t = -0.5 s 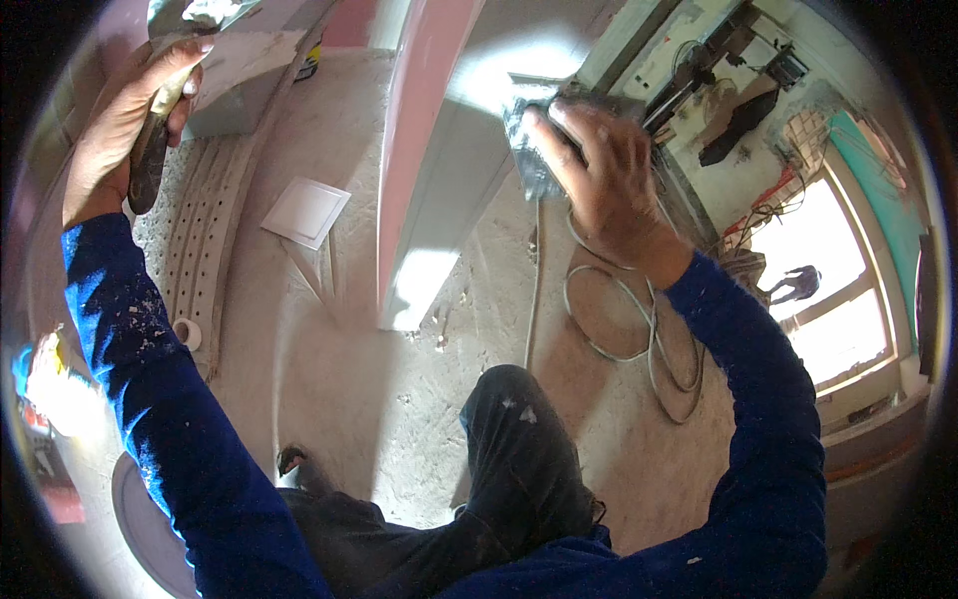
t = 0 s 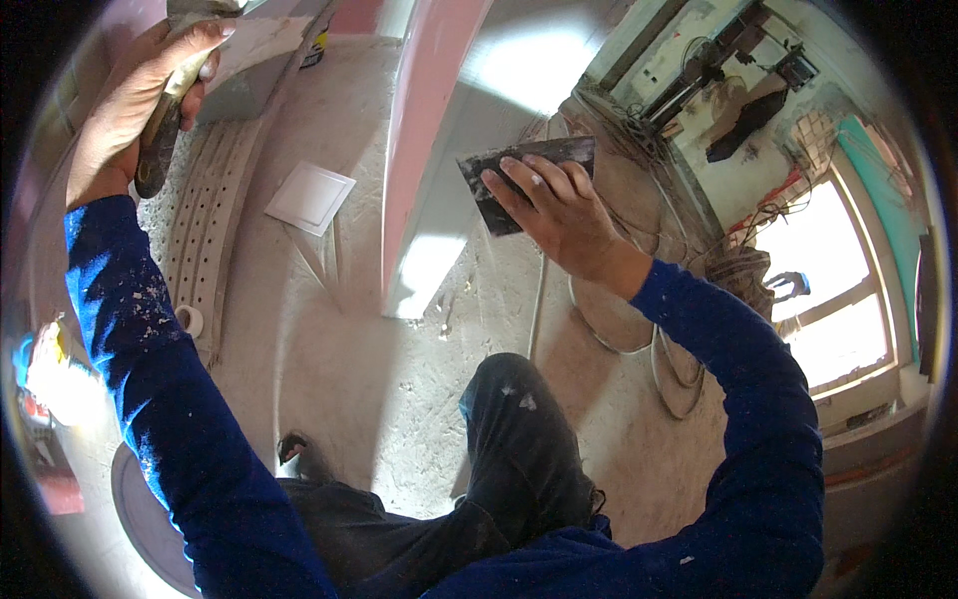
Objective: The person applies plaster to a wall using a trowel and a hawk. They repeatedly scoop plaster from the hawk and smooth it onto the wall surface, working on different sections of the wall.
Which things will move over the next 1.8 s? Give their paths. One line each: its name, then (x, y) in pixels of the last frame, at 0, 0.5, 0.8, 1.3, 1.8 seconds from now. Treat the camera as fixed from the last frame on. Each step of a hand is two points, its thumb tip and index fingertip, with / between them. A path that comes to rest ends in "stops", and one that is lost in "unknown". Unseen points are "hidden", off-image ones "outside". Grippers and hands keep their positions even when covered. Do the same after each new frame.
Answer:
dark flat plastering scraper: (527, 180) (535, 153) (526, 202) (508, 200) (583, 270)
putty knife with dark handle: (180, 78) (181, 79) (194, 76) (198, 86) hidden
left hand: (217, 31)/(214, 40) (224, 34)/(225, 49) (232, 32)/(241, 39) (231, 32)/(235, 28) (423, 118)/(428, 126)
right hand: (525, 208)/(489, 174) (529, 189)/(496, 161) (527, 228)/(496, 192) (507, 222)/(471, 197) (580, 310)/(592, 269)

